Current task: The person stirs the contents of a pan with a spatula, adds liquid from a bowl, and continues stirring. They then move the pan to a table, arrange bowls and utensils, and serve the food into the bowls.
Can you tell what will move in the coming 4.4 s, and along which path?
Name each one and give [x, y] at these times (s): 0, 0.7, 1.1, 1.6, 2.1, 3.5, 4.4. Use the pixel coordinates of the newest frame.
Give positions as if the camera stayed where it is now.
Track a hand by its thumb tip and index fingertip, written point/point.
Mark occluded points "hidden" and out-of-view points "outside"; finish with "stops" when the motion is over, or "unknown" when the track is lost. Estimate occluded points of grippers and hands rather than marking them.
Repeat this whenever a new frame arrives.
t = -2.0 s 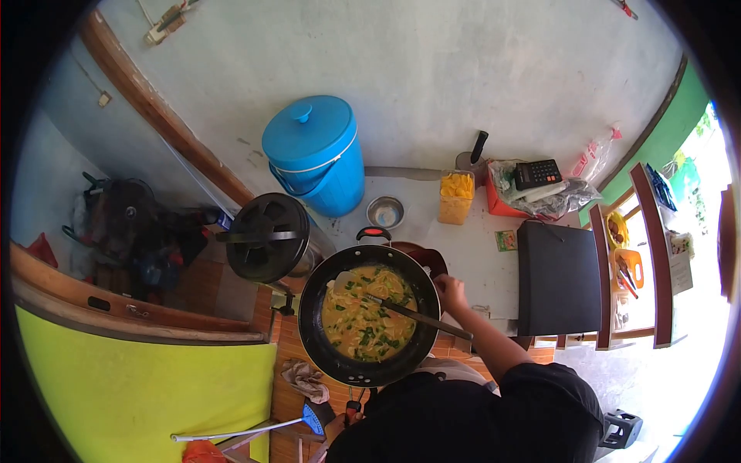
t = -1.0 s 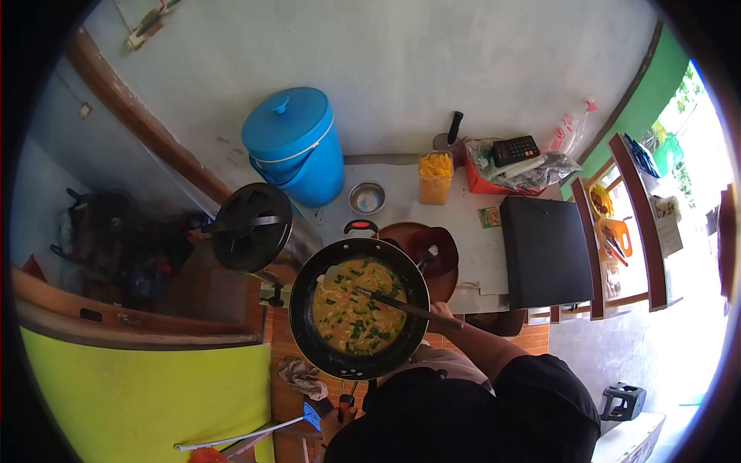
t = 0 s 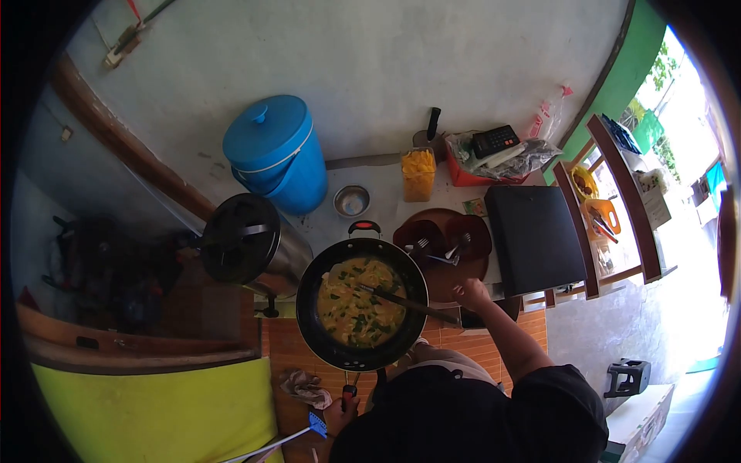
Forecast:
bunch of metal forks: [438, 257] [438, 257] [411, 242] [412, 247] [418, 252] [427, 250] [428, 287]
left hand: [358, 397]/[350, 409] [359, 391]/[354, 404] [357, 394]/[351, 406] [359, 390]/[353, 403] [356, 387]/[357, 401] [357, 376]/[363, 392] [369, 385]/[362, 403]
right hand: [453, 292]/[455, 289] [433, 281]/[437, 280] [406, 260]/[407, 257] [423, 259]/[427, 254] [429, 264]/[429, 259] [442, 267]/[441, 266] [445, 306]/[444, 293]

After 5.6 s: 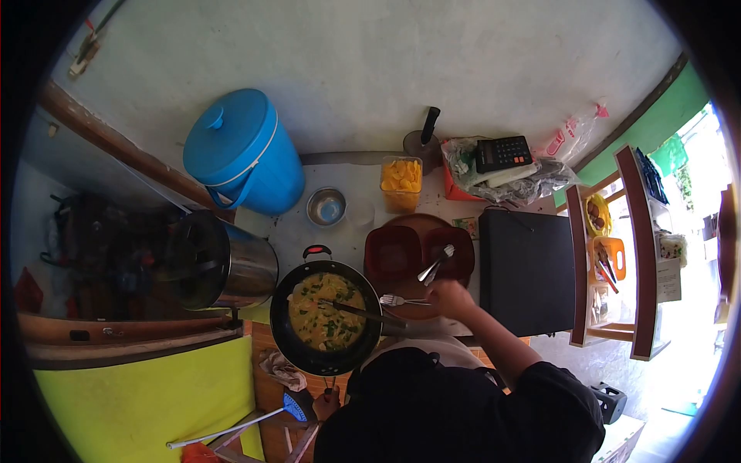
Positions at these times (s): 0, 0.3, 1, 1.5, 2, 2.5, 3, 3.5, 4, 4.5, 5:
dark red square bowl: [393, 253] [393, 253] [393, 253] [393, 253] [393, 253] [393, 253] [393, 253] [393, 253] [389, 255] [382, 257] [344, 237]
bunch of metal spoons: [435, 266] [437, 265] [411, 292] [405, 294] stops
right hand: [429, 298]/[428, 292] [434, 266]/[435, 264] [435, 304]/[428, 304] [424, 306]/[421, 305] [364, 232]/[364, 228] [359, 212]/[358, 211] [358, 268]/[359, 262] [412, 263]/[415, 248] [415, 262]/[421, 248] [412, 255]/[412, 243] [375, 250]/[372, 237]

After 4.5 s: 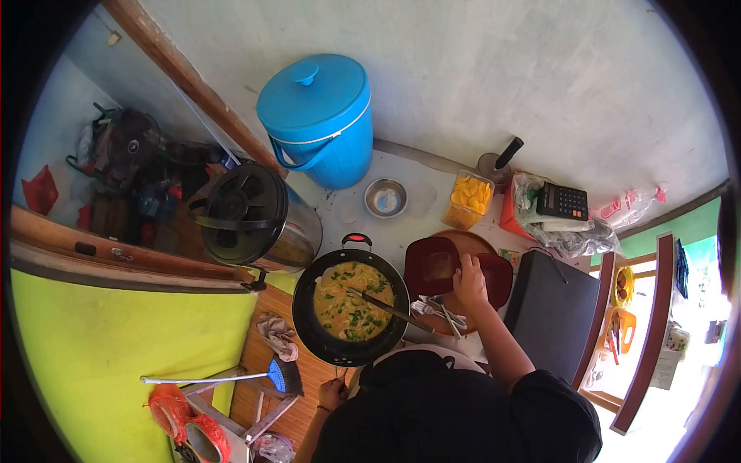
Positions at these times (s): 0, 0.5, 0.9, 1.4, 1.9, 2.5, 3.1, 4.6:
long metal spatula with dark handle: [388, 308] [388, 308] [388, 308] [388, 308] [388, 308] [387, 301] [392, 273] [399, 296]
dark red square bowl: [431, 265] [402, 235] [383, 236] stops
left hand: [345, 378]/[345, 389] [343, 377]/[344, 389] [342, 377]/[345, 389] [342, 376]/[345, 386] [340, 374]/[343, 386] [345, 375]/[347, 386] [344, 374]/[343, 386] [340, 363]/[341, 381]
right hand: [460, 272]/[464, 261] [428, 257]/[430, 245] [407, 254]/[409, 241] [406, 240]/[409, 228] [409, 237]/[413, 225] [399, 312]/[405, 304] [406, 284]/[395, 269] [412, 307]/[403, 298]

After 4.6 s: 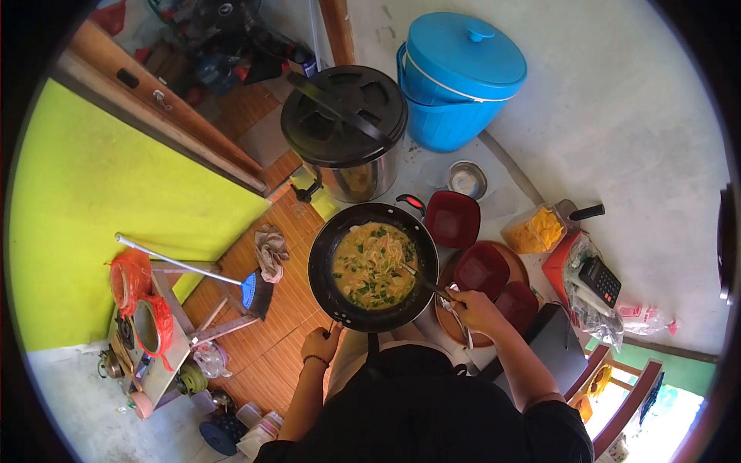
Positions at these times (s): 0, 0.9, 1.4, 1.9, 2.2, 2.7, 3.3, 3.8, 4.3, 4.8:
long metal spatula with dark handle: [428, 284] [428, 288] [421, 294] [420, 297] [422, 298] [423, 280] [425, 278] [429, 278] stops
left hand: [341, 324]/[328, 342] [345, 336]/[343, 347] [342, 334]/[347, 344] [346, 335]/[349, 344] [351, 338]/[351, 349] [354, 337]/[350, 348] [341, 319]/[347, 342] [334, 303]/[319, 315] [402, 201]/[407, 198] [402, 199]/[402, 194]
right hand: [455, 305]/[447, 291] [449, 310]/[444, 296] [434, 316]/[434, 308] [432, 320]/[432, 315] [433, 321]/[433, 315] [444, 318]/[446, 299] [443, 314]/[444, 298] [444, 312]/[446, 295] [445, 309]/[446, 293] [448, 307]/[451, 293]

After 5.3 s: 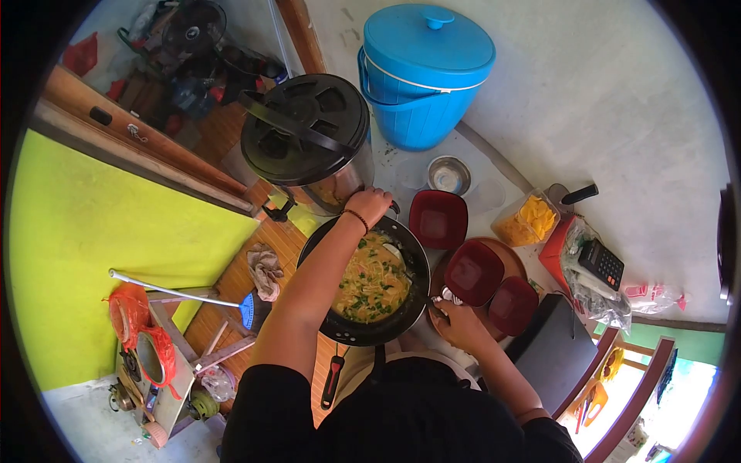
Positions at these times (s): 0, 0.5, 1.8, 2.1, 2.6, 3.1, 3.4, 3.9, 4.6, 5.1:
long metal spatula with dark handle: [421, 292] [413, 305] [397, 303] [407, 308] [421, 304] [421, 290] [409, 314] [409, 315] [413, 302] [427, 294]
left hand: [381, 204]/[381, 200] [381, 205]/[381, 200] [364, 217]/[381, 201] [367, 214]/[378, 203] [370, 211]/[378, 203] stops
right hand: [439, 319]/[436, 305] [439, 335]/[434, 314] [412, 321]/[410, 309] [422, 328]/[419, 315] [441, 330]/[435, 311] [439, 329]/[438, 308] [420, 334]/[418, 322] [424, 333]/[420, 320] [436, 338]/[429, 316] [439, 319]/[436, 296]

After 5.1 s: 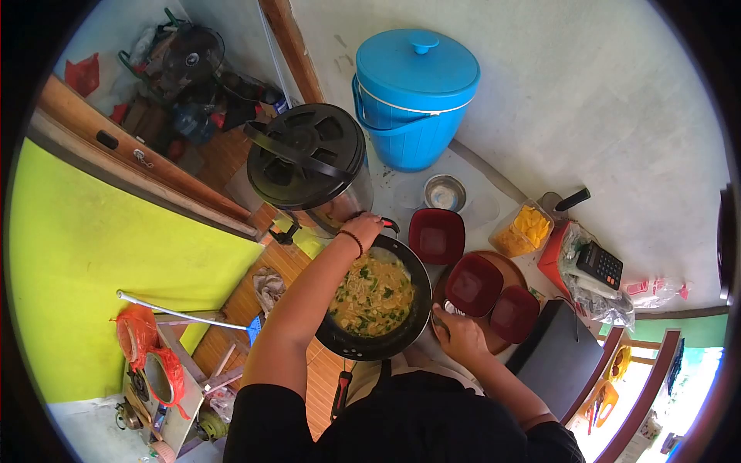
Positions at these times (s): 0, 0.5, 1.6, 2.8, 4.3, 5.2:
long metal spatula with dark handle: [428, 307] [402, 313] [404, 325] [428, 326] [470, 277] [394, 315]
right hand: [441, 330]/[437, 307] [419, 338]/[417, 321] [418, 344]/[416, 332] [449, 349]/[442, 334] [485, 320]/[486, 298] [408, 330]/[404, 317]

